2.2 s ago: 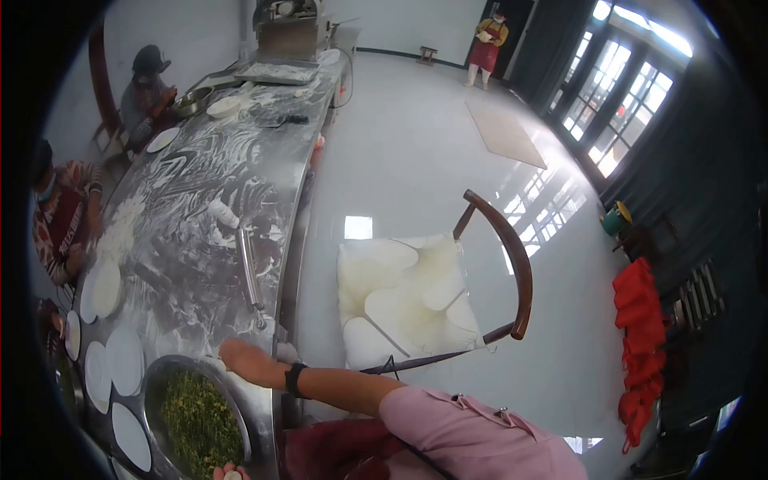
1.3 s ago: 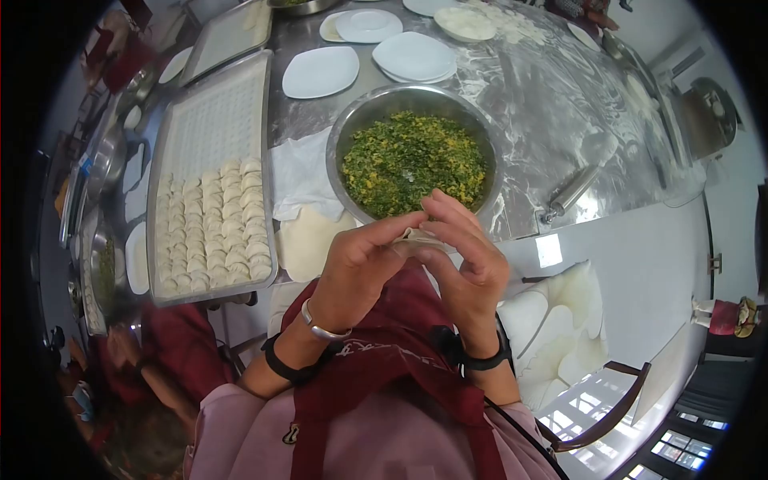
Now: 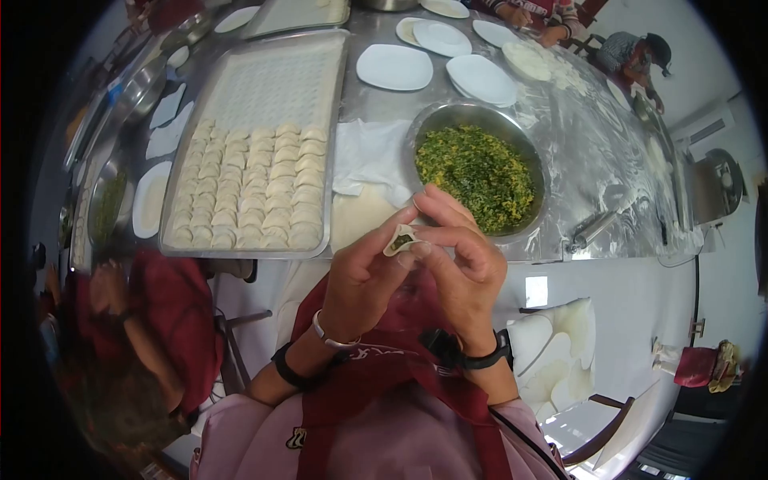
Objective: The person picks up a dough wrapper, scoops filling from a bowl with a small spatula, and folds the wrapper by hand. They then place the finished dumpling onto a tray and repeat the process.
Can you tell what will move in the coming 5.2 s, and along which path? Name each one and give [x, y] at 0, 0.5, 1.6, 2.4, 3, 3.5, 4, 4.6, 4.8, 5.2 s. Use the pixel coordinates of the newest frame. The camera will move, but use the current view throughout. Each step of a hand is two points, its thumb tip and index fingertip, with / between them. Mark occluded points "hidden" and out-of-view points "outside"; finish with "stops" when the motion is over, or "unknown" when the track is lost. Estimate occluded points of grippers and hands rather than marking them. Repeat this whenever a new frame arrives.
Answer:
filled dumpling: [403, 242] [383, 267] [382, 270] [383, 272] [381, 299] [373, 288] [368, 271] [370, 269] [372, 274] [375, 275]
left hand: [413, 255]/[412, 216] [392, 281]/[395, 244] [385, 285]/[387, 242] [381, 280]/[378, 236] [381, 298]/[384, 252] [380, 296]/[381, 253] [361, 279]/[378, 253] [352, 269]/[377, 238] [352, 273]/[380, 242] [351, 271]/[382, 249]
right hand: [416, 250]/[416, 235] [384, 281]/[379, 243] [382, 282]/[380, 257] [377, 280]/[377, 267] [372, 301]/[368, 285] [368, 291]/[362, 265] [360, 285]/[355, 241] [376, 273]/[381, 235] [381, 270]/[380, 257] [376, 271]/[375, 250]

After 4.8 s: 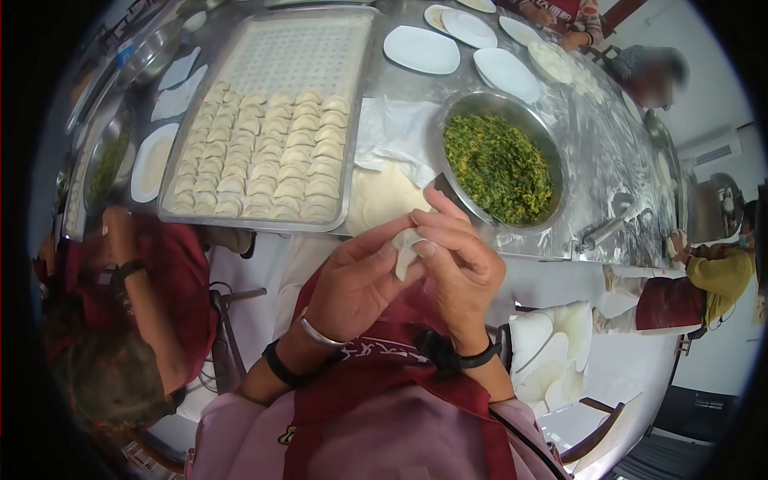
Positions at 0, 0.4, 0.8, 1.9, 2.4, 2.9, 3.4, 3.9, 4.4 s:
filled dumpling: [407, 250] [410, 251] [400, 265] [409, 255] [409, 259] [414, 261] [413, 265] [410, 254] [416, 258]
left hand: [387, 247]/[417, 217] [385, 245]/[416, 225] [372, 238]/[416, 237] [408, 263]/[413, 226] [406, 266]/[414, 236] [405, 271]/[413, 250] [409, 277]/[410, 248] [405, 273]/[410, 227] [389, 256]/[418, 237]
right hand: [416, 247]/[419, 232] [413, 247]/[415, 223] [408, 263]/[405, 253] [415, 256]/[414, 244] [413, 258]/[411, 249] [399, 279]/[399, 242] [395, 279]/[392, 247] [401, 265]/[403, 231] [403, 269]/[402, 230]

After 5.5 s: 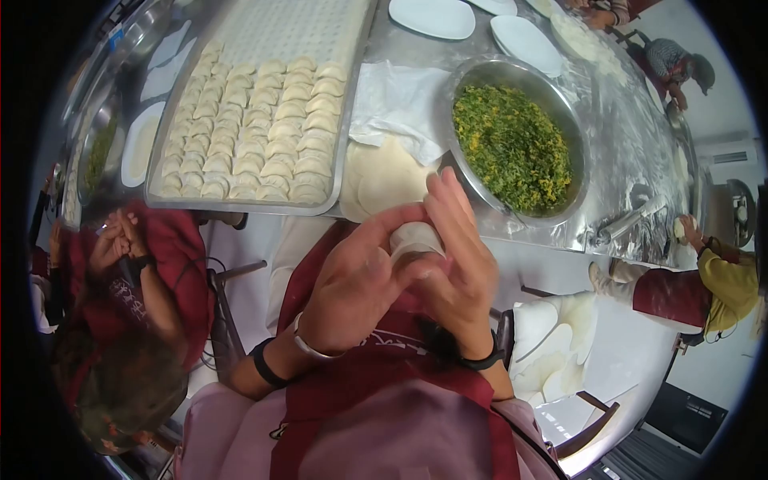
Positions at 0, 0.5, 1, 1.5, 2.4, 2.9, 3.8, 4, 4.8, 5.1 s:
filled dumpling: [415, 242] [414, 233] [415, 229] [399, 237] [338, 51] [333, 62] stops
left hand: [376, 249]/[422, 211] [390, 243]/[430, 203] [374, 219]/[422, 199] [399, 249]/[416, 213] [333, 50]/[344, 43] [329, 55]/[344, 49] [388, 175]/[402, 156] [395, 168]/[410, 147] [388, 156]/[396, 144] [386, 146]/[387, 145]
right hand: [400, 263]/[422, 202] [417, 245]/[425, 227] [405, 240]/[419, 197] [410, 256]/[417, 206] [459, 244]/[456, 230] [458, 237]/[453, 221] [407, 185]/[402, 185] [430, 219]/[426, 210] [550, 246]/[544, 236] [550, 247]/[545, 237]

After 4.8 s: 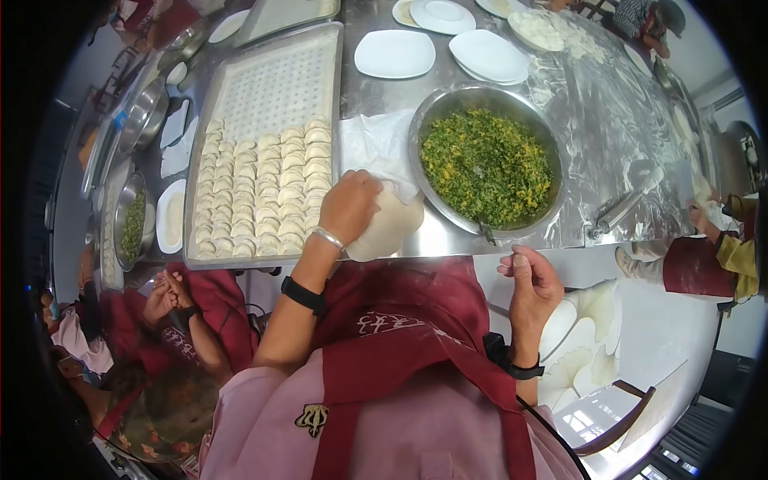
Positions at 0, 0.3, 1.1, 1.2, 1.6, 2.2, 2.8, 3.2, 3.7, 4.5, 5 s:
round dough wrapper: [386, 216] [386, 215] [410, 254] [408, 255] [399, 236] [398, 256] [408, 235] [405, 220] [405, 182] [452, 157] [448, 178]
small metal spatula: [487, 233] [487, 233] [487, 233] [487, 233] [487, 233] [466, 223] [526, 194] [506, 189] [497, 180] [471, 178] [492, 193]
left hand: [374, 203]/[377, 192] [370, 196]/[371, 194] [399, 242]/[402, 232] [394, 237]/[399, 234] [368, 210]/[409, 225] [393, 232]/[414, 243] [400, 224]/[418, 213] [392, 209]/[411, 196] [389, 168]/[409, 161] [431, 125]/[461, 124] [423, 149]/[456, 148]
right hand: [520, 255]/[515, 247] [520, 257]/[516, 248] [426, 244]/[422, 235] [427, 242]/[423, 234] [404, 254]/[401, 242] [473, 247]/[470, 221] [542, 190]/[543, 188] [522, 183]/[519, 182] [518, 175]/[515, 175] [490, 211]/[488, 197] [530, 192]/[523, 185]

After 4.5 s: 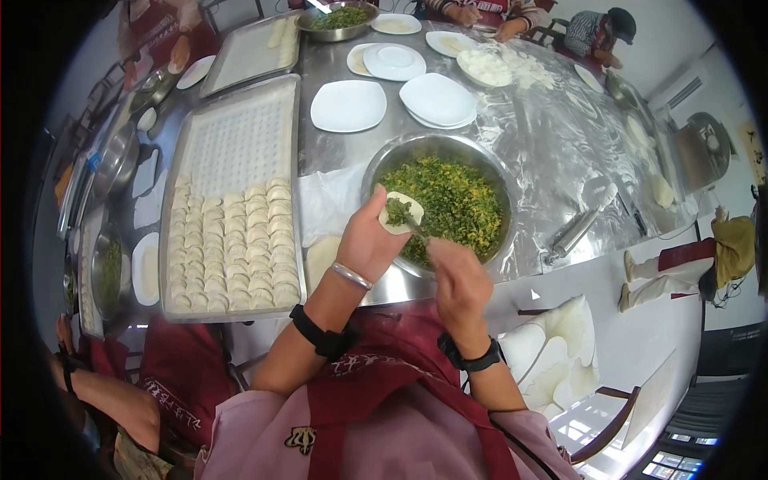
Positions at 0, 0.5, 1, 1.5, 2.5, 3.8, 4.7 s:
round dough wrapper: [400, 214] [398, 233] [390, 246] [394, 256] [407, 260] [391, 264] [391, 272]
small metal spatula: [419, 230] [439, 242] [441, 247] [441, 253] [454, 255] [480, 261] hidden
left hand: [378, 186]/[407, 181] [373, 208]/[404, 204] [361, 224]/[394, 223] [368, 238]/[399, 233] [379, 238]/[410, 236] [360, 240]/[393, 242] [400, 290]/[398, 255]
right hand: [438, 260]/[434, 249] [473, 239]/[467, 233] [477, 239]/[470, 234] [473, 246]/[467, 241] [496, 255]/[490, 249] [495, 262]/[495, 257] [407, 277]/[408, 268]

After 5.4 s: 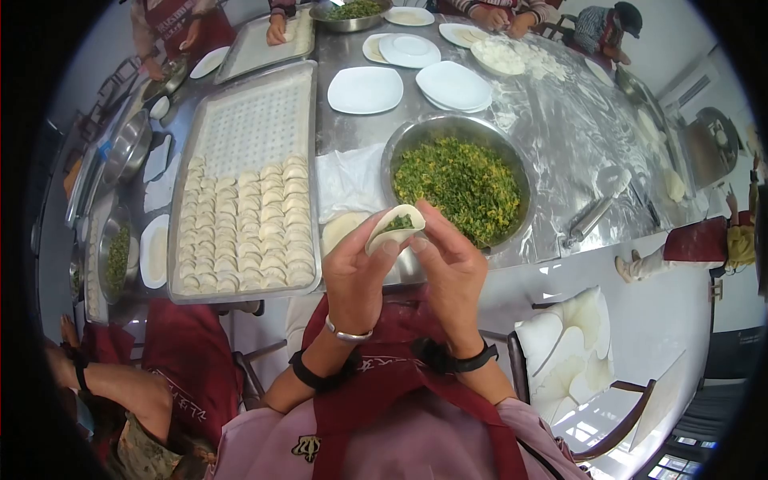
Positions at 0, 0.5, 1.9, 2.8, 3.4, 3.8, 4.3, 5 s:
round dough wrapper: [396, 227] [388, 257] [383, 283] [379, 282] [379, 287] [383, 290] [384, 297] [392, 308]
left hand: [391, 243]/[388, 210] [387, 271]/[385, 240] [384, 292]/[391, 261] [382, 293]/[383, 257] [387, 293]/[386, 257] [390, 302]/[388, 257] [387, 302]/[379, 255] [389, 315]/[393, 274]
right hand: [412, 243]/[420, 213] [405, 263]/[406, 249] [393, 289]/[389, 277] [391, 285]/[390, 274] [390, 293]/[385, 278] [385, 298]/[381, 265] [380, 299]/[374, 288] [381, 314]/[372, 290]

